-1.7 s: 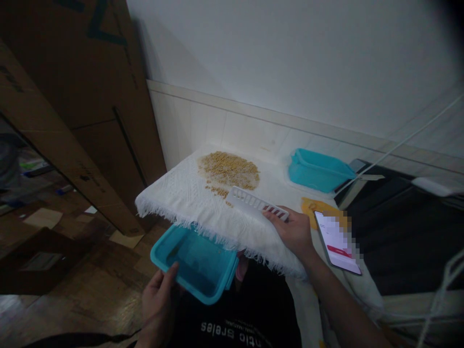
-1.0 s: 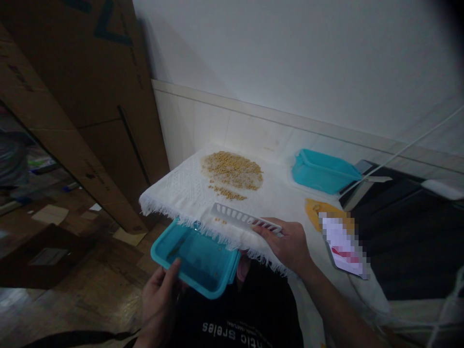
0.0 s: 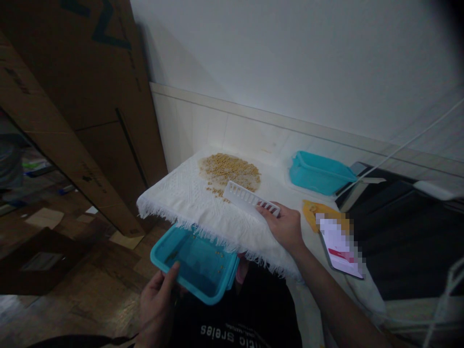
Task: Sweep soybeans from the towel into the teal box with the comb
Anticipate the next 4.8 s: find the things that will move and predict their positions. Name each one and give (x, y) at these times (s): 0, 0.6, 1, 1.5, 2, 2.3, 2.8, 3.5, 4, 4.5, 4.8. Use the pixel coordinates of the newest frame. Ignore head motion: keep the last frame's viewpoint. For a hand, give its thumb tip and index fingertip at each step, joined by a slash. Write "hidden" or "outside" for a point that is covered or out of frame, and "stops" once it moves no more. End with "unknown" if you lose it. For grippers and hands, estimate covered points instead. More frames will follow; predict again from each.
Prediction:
teal plastic box: (194, 262) (190, 256) (189, 255) (190, 257) (191, 258) (190, 258) (191, 258) (186, 256) stops
white plastic comb: (250, 200) (242, 204) (235, 214) (248, 207) (243, 193) (242, 196) (241, 194) (233, 203) (233, 203) (231, 205) (230, 210)
left hand: (179, 263)/(179, 274) (175, 260)/(174, 274) (173, 259)/(175, 267) (176, 260)/(176, 271) (175, 262)/(176, 270) (175, 261)/(176, 270) (176, 262)/(176, 271) (170, 259)/(170, 270) stops
right hand: (258, 207)/(258, 207) (252, 210)/(250, 210) (245, 219)/(241, 218) (257, 214)/(256, 214) (250, 198)/(250, 199) (251, 200)/(251, 200) (249, 199)/(250, 201) (243, 207)/(241, 206) (242, 208)/(240, 208) (240, 210)/(238, 209) (239, 216)/(236, 213)

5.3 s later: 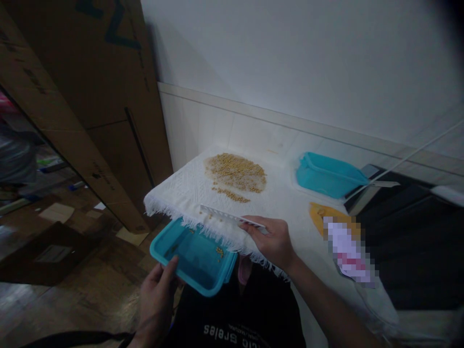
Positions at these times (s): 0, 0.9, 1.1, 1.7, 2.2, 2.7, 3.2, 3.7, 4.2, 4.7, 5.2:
teal plastic box: (194, 255) (193, 256) (193, 256) (201, 261) stops
white plastic comb: (232, 218) (243, 213) (274, 197) (278, 208) (278, 209) (277, 209) (274, 212) (274, 213) (271, 213) (262, 217) (262, 219)
right hand: (243, 223)/(237, 222) (256, 218)/(250, 216) (282, 202)/(282, 201) (288, 213)/(286, 212) (288, 215)/(285, 214) (288, 216)/(285, 216) (285, 218)/(282, 219) (286, 220)/(283, 220) (282, 220)/(279, 221) (272, 224)/(268, 222) (270, 229)/(264, 226)

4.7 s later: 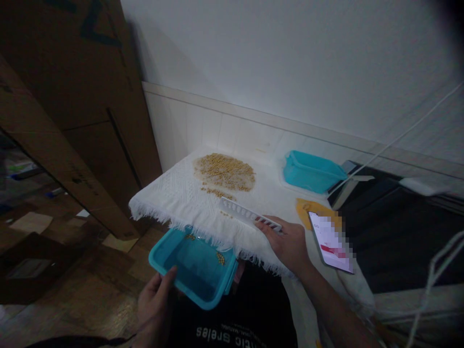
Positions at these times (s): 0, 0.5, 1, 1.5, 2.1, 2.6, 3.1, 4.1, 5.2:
white plastic comb: (249, 216) (248, 217) (231, 220) (216, 242) (260, 207) (253, 208) (248, 209) (236, 230) (253, 204)
right hand: (258, 221)/(255, 220) (256, 227)/(251, 224) (241, 228)/(234, 227) (228, 251)/(218, 248) (267, 213)/(267, 213) (261, 215)/(258, 216) (256, 216)/(253, 216) (247, 233)/(241, 233) (260, 211)/(258, 208)

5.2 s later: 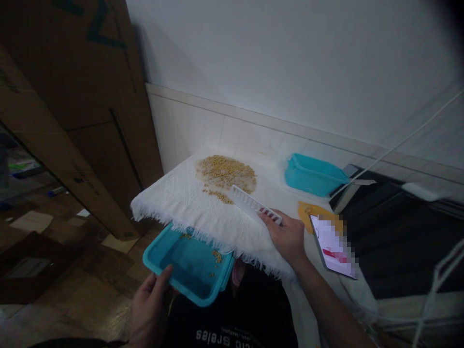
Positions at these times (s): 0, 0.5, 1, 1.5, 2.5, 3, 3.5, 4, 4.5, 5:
white plastic comb: (255, 207) (254, 209) (255, 210) (257, 211) (251, 217) (250, 218) (255, 223) (255, 216) (249, 220) (233, 239)
right hand: (262, 213)/(260, 211) (263, 215)/(261, 213) (264, 217)/(263, 215) (265, 218)/(264, 217) (261, 223)/(258, 223) (259, 224)/(256, 223) (265, 231)/(262, 231) (266, 222)/(266, 225) (258, 226)/(256, 229) (245, 242)/(240, 246)

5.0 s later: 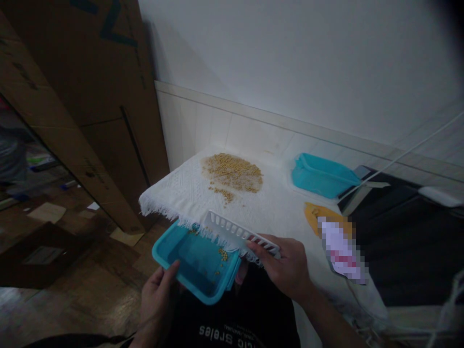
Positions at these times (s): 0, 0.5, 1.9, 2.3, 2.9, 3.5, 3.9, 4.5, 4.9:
white plastic comb: (239, 237) (272, 215) (251, 206) (250, 208) (240, 220) (256, 203) (261, 188) (235, 187) (253, 182)
pile of soybeans: (232, 172) (232, 172) (232, 172) (232, 172) (232, 172) (232, 172) (226, 170) (233, 162) (226, 166)
right hand: (252, 240)/(246, 244) (280, 220)/(280, 221) (258, 215)/(256, 218) (256, 217)/(254, 218) (249, 228)/(242, 227) (264, 204)/(266, 205) (269, 187)/(271, 188) (246, 181)/(247, 181) (262, 176)/(263, 177)

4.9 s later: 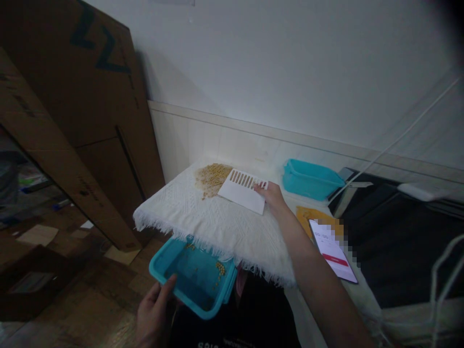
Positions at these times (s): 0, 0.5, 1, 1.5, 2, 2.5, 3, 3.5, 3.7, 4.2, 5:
white plastic comb: (244, 190) (214, 192) (240, 187) (236, 181) (228, 184) (223, 188) (222, 189) (220, 191) (219, 191) (215, 195) (237, 186)
pile of soybeans: (217, 178) (227, 173) (215, 175) (222, 183) (226, 181) (226, 180) (225, 181) (225, 181) (225, 181) (228, 176) (213, 183)
left hand: (177, 275)/(176, 287) (173, 273)/(172, 282) (176, 275)/(174, 277) (175, 277)/(174, 289) (177, 276)/(176, 290) (176, 276)/(176, 287) (173, 275)/(173, 285) (173, 275)/(173, 285) (173, 276)/(173, 284) (174, 276)/(175, 283) (174, 276)/(173, 289)
right hand: (251, 185)/(254, 185) (220, 188)/(225, 188) (247, 182)/(250, 183) (242, 183)/(243, 185) (235, 188)/(234, 185) (232, 191)/(230, 189) (229, 194)/(227, 192) (228, 195)/(225, 193) (226, 197)/(223, 195) (222, 194)/(225, 195) (243, 186)/(246, 188)

